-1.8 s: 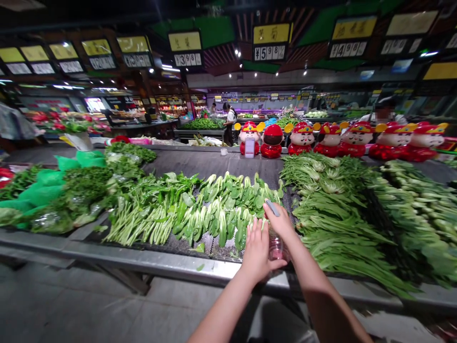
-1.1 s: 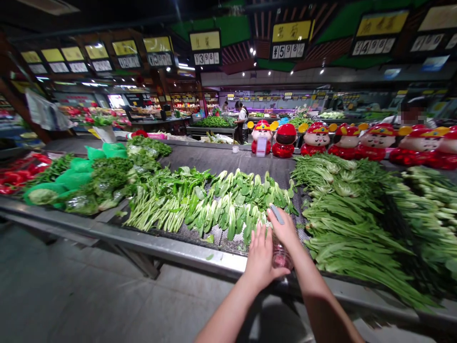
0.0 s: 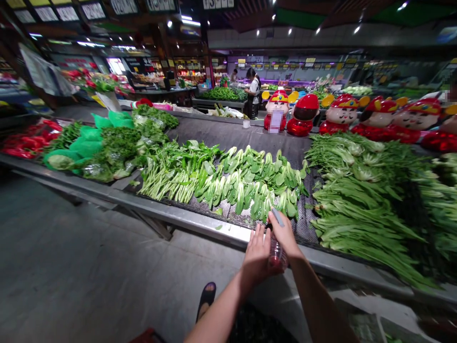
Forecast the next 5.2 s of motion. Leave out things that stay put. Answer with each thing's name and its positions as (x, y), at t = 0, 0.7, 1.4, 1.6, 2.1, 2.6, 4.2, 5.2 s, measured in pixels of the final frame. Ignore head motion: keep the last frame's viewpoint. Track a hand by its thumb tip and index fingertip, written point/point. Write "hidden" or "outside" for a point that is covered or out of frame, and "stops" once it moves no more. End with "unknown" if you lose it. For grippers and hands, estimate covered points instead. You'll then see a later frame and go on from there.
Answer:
clear plastic spray bottle with gray handle: (277, 247) (262, 225) (246, 204) (243, 203) (229, 199) (211, 199) (216, 232) (203, 209)
left hand: (286, 271)/(270, 230) (271, 247)/(256, 209) (249, 228)/(245, 193) (244, 227)/(241, 191) (231, 223)/(228, 188) (210, 221)/(213, 187) (218, 257)/(214, 220) (204, 229)/(204, 199)
right hand: (272, 213)/(269, 218) (256, 194)/(255, 193) (246, 174)/(246, 183) (243, 174)/(242, 181) (229, 171)/(230, 179) (213, 171)/(215, 178) (218, 201)/(220, 202) (204, 182)/(209, 183)

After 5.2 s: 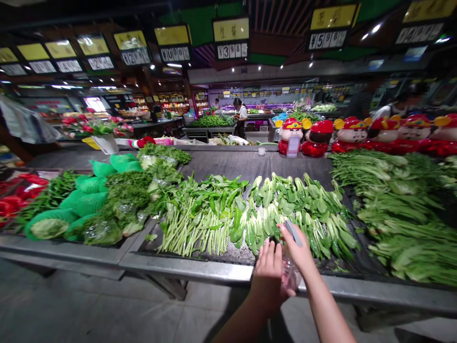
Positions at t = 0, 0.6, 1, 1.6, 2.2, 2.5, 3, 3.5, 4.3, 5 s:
clear plastic spray bottle with gray handle: (289, 263) (279, 253) (274, 237) (275, 247) (272, 245) (263, 255) (252, 267) (246, 267) (226, 269) (209, 279)
left hand: (297, 291)/(281, 247) (285, 283)/(273, 234) (277, 266)/(269, 220) (282, 279)/(271, 231) (279, 280)/(268, 233) (274, 288)/(259, 243) (264, 304)/(247, 250) (258, 307)/(242, 251) (239, 305)/(224, 251) (215, 321)/(213, 261)
right hand: (282, 227)/(278, 225) (273, 215)/(272, 214) (271, 201)/(270, 213) (271, 213)/(271, 222) (266, 224)/(268, 211) (254, 230)/(258, 219) (244, 233)/(244, 239) (238, 232)/(237, 236) (219, 232)/(221, 242) (208, 240)/(209, 249)

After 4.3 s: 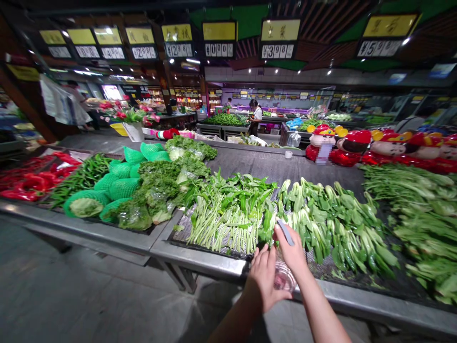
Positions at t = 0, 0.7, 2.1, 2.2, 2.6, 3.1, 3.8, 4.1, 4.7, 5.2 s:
clear plastic spray bottle with gray handle: (283, 265) (266, 273) (270, 283) (271, 281) (270, 274) (247, 256) (235, 249) (235, 246) (231, 244) (226, 248)
left hand: (296, 304)/(277, 247) (271, 316)/(265, 255) (289, 323)/(263, 269) (289, 318)/(264, 267) (280, 315)/(263, 257) (251, 294)/(244, 239) unknown
right hand: (277, 227)/(276, 237) (265, 234)/(263, 243) (259, 246)/(256, 244) (260, 246)/(256, 243) (261, 236)/(259, 242) (245, 220)/(244, 231) (235, 212)/(235, 223) (230, 212)/(233, 215) (227, 209)/(228, 215) (223, 212)/(223, 221)

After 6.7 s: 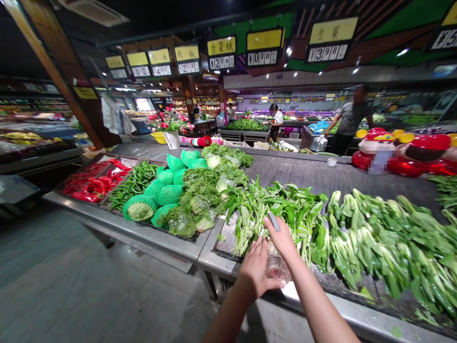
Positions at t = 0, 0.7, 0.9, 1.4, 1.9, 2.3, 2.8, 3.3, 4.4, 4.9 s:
clear plastic spray bottle with gray handle: (276, 257) (266, 260) (265, 265) (262, 276) (266, 293) (270, 303) (282, 318) (305, 326) (328, 293) (334, 284)
left hand: (285, 290)/(269, 240) (275, 292)/(261, 243) (273, 301)/(259, 246) (271, 315)/(258, 255) (279, 342)/(259, 274) outside/(261, 282) outside/(272, 294) outside/(294, 298) (342, 336)/(318, 268) (342, 324)/(322, 260)
right hand: (266, 218)/(264, 221) (256, 220)/(255, 226) (256, 224)/(256, 234) (255, 233)/(253, 243) (256, 249)/(254, 258) (257, 259)/(255, 264) (266, 267)/(264, 274) (288, 270)/(287, 281) (315, 243)/(310, 248) (322, 236)/(317, 241)

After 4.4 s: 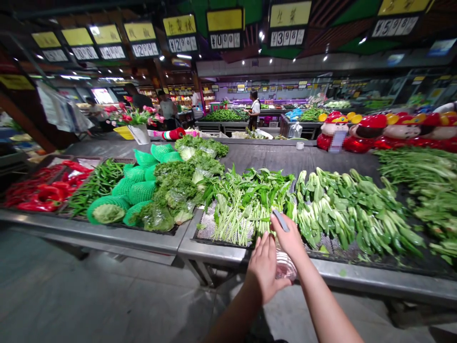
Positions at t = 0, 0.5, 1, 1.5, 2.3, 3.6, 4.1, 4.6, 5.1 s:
clear plastic spray bottle with gray handle: (283, 254) (287, 247) (298, 247) (313, 254) (340, 279) (332, 286) (340, 297) (346, 289) (363, 260)
left hand: (293, 285)/(276, 236) (294, 276)/(280, 230) (303, 281)/(291, 230) (317, 291)/(306, 236) (347, 318)/(327, 257) (348, 335)/(322, 265) outside/(334, 275) (358, 336)/(342, 268) (371, 303)/(355, 242)
right hand: (273, 217)/(270, 222) (278, 209)/(276, 215) (291, 210)/(288, 214) (308, 216)/(303, 219) (331, 234)/(323, 234) (317, 240)/(310, 246) (330, 250)/(326, 244) (339, 242)/(332, 246) (358, 220)/(347, 223)

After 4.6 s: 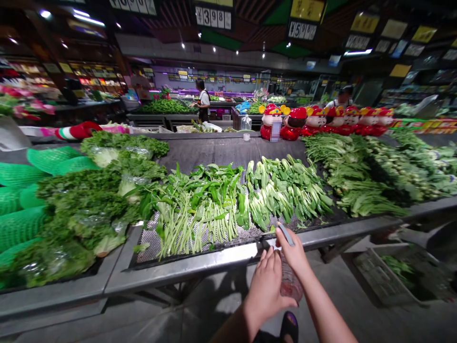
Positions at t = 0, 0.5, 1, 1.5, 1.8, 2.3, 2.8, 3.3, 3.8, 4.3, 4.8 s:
clear plastic spray bottle with gray handle: (288, 272) (297, 240) (299, 231) (303, 228) (305, 229) (313, 221) (319, 218) (326, 214) (333, 213) (344, 210) (361, 210)
left hand: (299, 311)/(284, 253) (306, 275)/(291, 225) (309, 264)/(290, 218) (312, 259)/(293, 214) (315, 261)/(297, 216) (323, 249)/(303, 208) (330, 246)/(311, 205) (336, 241)/(319, 201) (342, 240)/(324, 201) (353, 237)/(333, 198) (378, 228)/(349, 199)
right hand: (279, 230)/(275, 234) (290, 205)/(284, 210) (287, 202)/(284, 199) (294, 196)/(289, 202) (298, 198)/(293, 205) (306, 191)/(299, 195) (311, 188)/(303, 191) (319, 184)/(312, 191) (327, 183)/(321, 192) (336, 182)/(327, 186) (348, 183)/(340, 187)

